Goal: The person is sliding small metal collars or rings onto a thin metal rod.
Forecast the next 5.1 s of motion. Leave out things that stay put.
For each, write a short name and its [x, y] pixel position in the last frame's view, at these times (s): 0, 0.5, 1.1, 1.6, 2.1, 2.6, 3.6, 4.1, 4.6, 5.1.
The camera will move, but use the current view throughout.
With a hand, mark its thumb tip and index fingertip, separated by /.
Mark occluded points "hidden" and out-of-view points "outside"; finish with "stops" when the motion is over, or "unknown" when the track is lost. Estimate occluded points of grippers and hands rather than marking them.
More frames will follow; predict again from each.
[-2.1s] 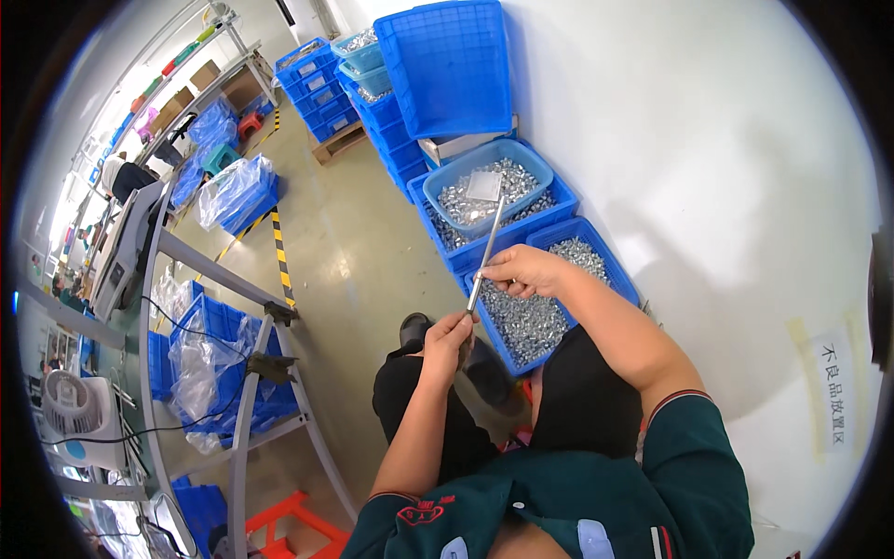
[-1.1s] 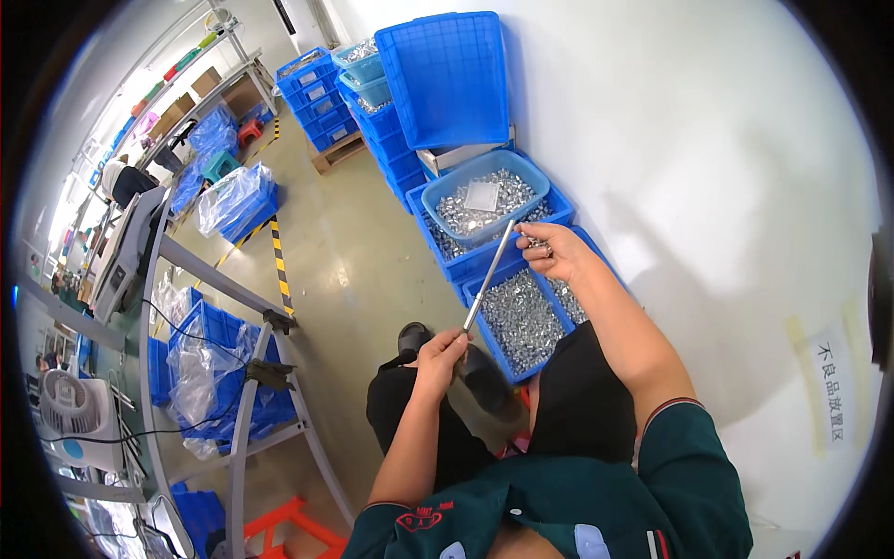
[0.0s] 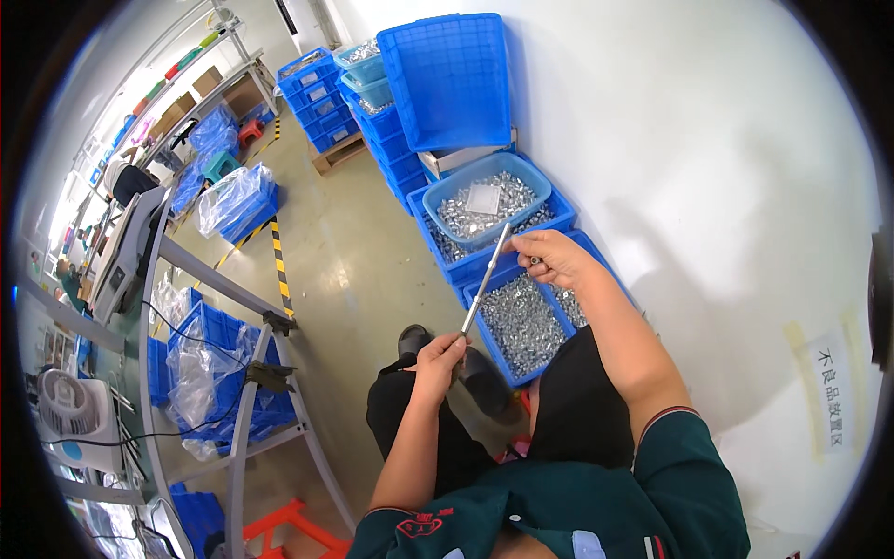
thin metal rod: [483, 286] [487, 291] [484, 290] [484, 289] [489, 294] [487, 294] [490, 295] [495, 304] [478, 287] [484, 291]
handful of small metal collars: [535, 260] [540, 248] [515, 282] [540, 246] [541, 249] [531, 247] [536, 246] [544, 253] [518, 283] [537, 246]
right hand: [516, 240]/[512, 252] [527, 225]/[525, 237] [491, 264]/[495, 270] [530, 227]/[521, 229] [524, 226]/[516, 232] [510, 236]/[509, 242] [527, 217]/[524, 229] [524, 239]/[529, 238] [500, 265]/[496, 276] [528, 220]/[523, 233]

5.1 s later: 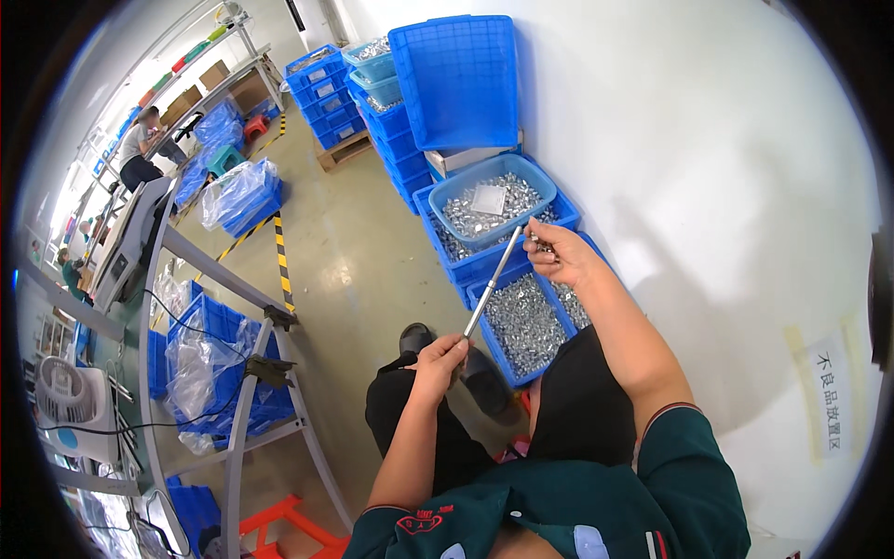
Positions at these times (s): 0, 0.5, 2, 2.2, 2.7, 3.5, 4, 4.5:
handful of small metal collars: [542, 246] [546, 244] [536, 244] [540, 241] [538, 249] [534, 270] [539, 246] [537, 249]
right hand: [534, 220]/[529, 233] [539, 213]/[534, 232] [530, 216]/[524, 236] [534, 216]/[528, 229] [520, 238]/[526, 243] [523, 256]/[518, 264] [530, 226]/[525, 237] [524, 228]/[519, 242]

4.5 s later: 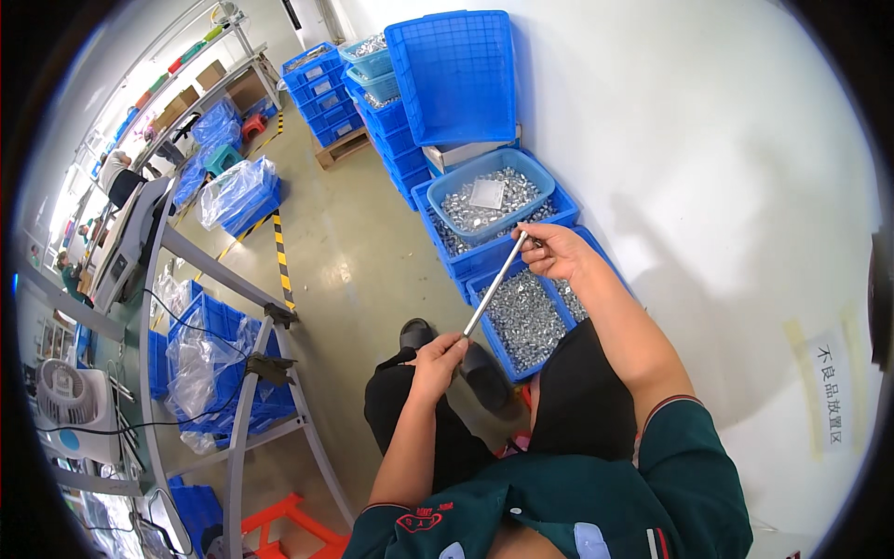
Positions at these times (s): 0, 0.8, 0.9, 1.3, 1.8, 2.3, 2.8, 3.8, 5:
handful of small metal collars: [536, 243] [540, 233] [540, 234] [530, 251] [536, 247] [536, 241] [537, 250] [522, 275] [526, 233]
right hand: [523, 222]/[518, 236] [533, 215]/[533, 226] [533, 213]/[532, 224] [515, 232]/[513, 239] [525, 229]/[522, 238] [521, 226]/[529, 234] [523, 230]/[517, 236] [505, 250]/[492, 260] [527, 216]/[518, 215]

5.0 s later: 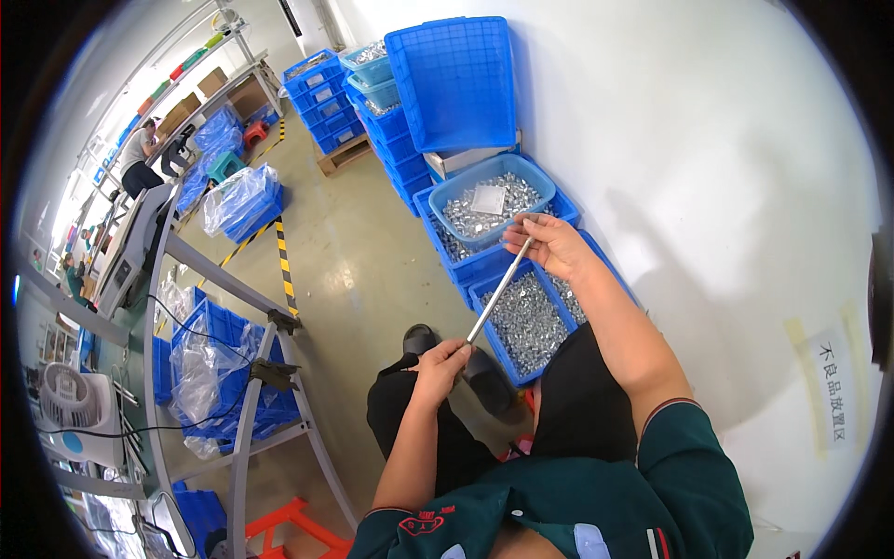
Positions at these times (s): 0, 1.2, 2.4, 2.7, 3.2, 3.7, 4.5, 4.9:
thin metal rod: [496, 298] [496, 292] [503, 295] [501, 296] [497, 293] [524, 284] [540, 329] [498, 311]
handful of small metal collars: [528, 238] [501, 279] [508, 282] [506, 283] [502, 280] [529, 273] hidden hidden
left hand: [468, 348]/[473, 350] [475, 343]/[483, 348] [481, 345]/[489, 351] [482, 346]/[490, 351] [478, 341]/[486, 347] [511, 320]/[515, 328] [514, 359]/[515, 358] [483, 352]/[487, 352]
right hand: [528, 221]/[520, 220] [519, 216]/[511, 210] [527, 212]/[520, 201] [523, 216]/[511, 204] [504, 243]/[498, 233] [543, 309]/[533, 296] [582, 299]/[576, 292] [550, 306]/[548, 298]

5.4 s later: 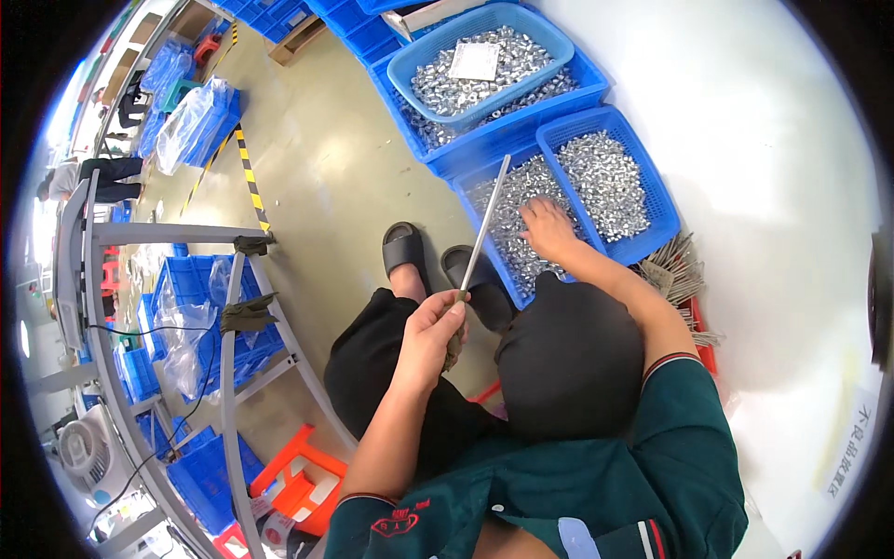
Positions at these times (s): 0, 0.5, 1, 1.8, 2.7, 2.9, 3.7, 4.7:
thin metal rod: [481, 238] [476, 238] [479, 239] [482, 235] [480, 230] [487, 229] [480, 196] [487, 233]
handful of small metal collars: hidden hidden [536, 223] [539, 220] [553, 163] [560, 158] [570, 164] [570, 162]
right hand: [526, 233]/[525, 209] [514, 257]/[516, 243] [532, 203]/[524, 211] [534, 199]/[524, 204] [534, 125]/[524, 139] [531, 116]/[522, 131] [548, 134]/[527, 147] [536, 116]/[533, 140]

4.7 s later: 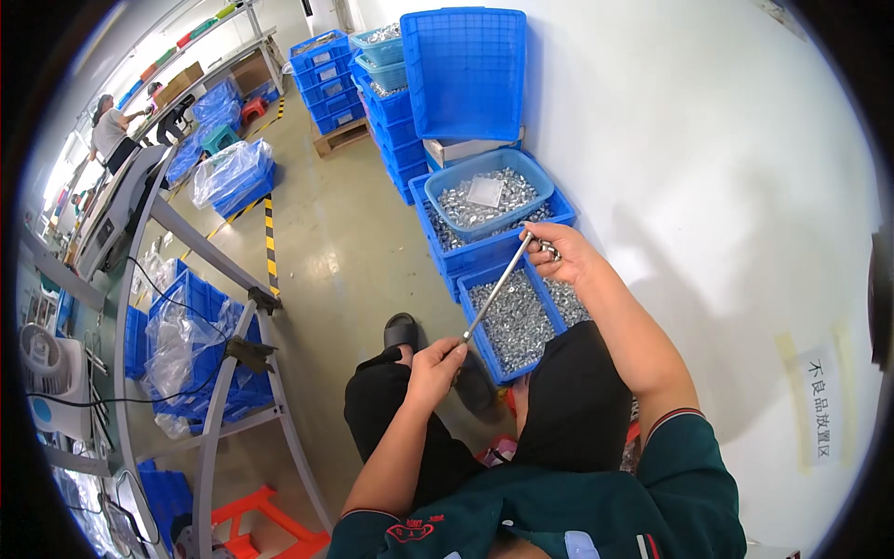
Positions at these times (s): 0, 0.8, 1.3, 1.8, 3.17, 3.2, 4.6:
thin metal rod: [493, 295] [482, 285] [492, 291] [484, 293] [476, 284] [476, 284] [490, 297]
handful of small metal collars: [548, 249] [541, 248] [543, 246] [537, 249] [529, 266] [528, 260] [535, 251]
right hand: [530, 221]/[527, 236] [529, 227]/[517, 234] [532, 218]/[519, 226] [522, 225]/[510, 235] [505, 243]/[506, 254] [509, 238]/[510, 250] [520, 223]/[516, 242]

